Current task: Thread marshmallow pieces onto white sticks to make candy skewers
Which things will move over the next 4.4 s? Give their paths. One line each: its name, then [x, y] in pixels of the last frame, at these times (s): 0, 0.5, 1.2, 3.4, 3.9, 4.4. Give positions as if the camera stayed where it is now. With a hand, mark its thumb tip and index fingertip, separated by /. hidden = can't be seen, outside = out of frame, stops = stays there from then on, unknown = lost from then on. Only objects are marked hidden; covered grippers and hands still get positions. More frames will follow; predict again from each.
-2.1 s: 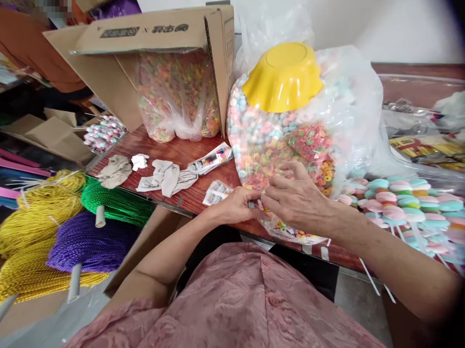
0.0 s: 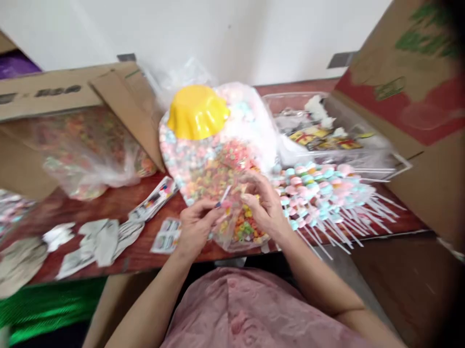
marshmallow skewer in a clear printed wrapper: [219, 211] [236, 232] [248, 267] [225, 220] [225, 219] [194, 214]
left hand: [231, 207]/[226, 208] [238, 215]/[239, 222] [269, 244]/[263, 261] [227, 208]/[231, 218] [228, 207]/[233, 219] [191, 201]/[197, 212]
right hand: [245, 198]/[244, 185] [241, 212]/[234, 218] [261, 226]/[268, 237] [338, 137]/[335, 140] unknown

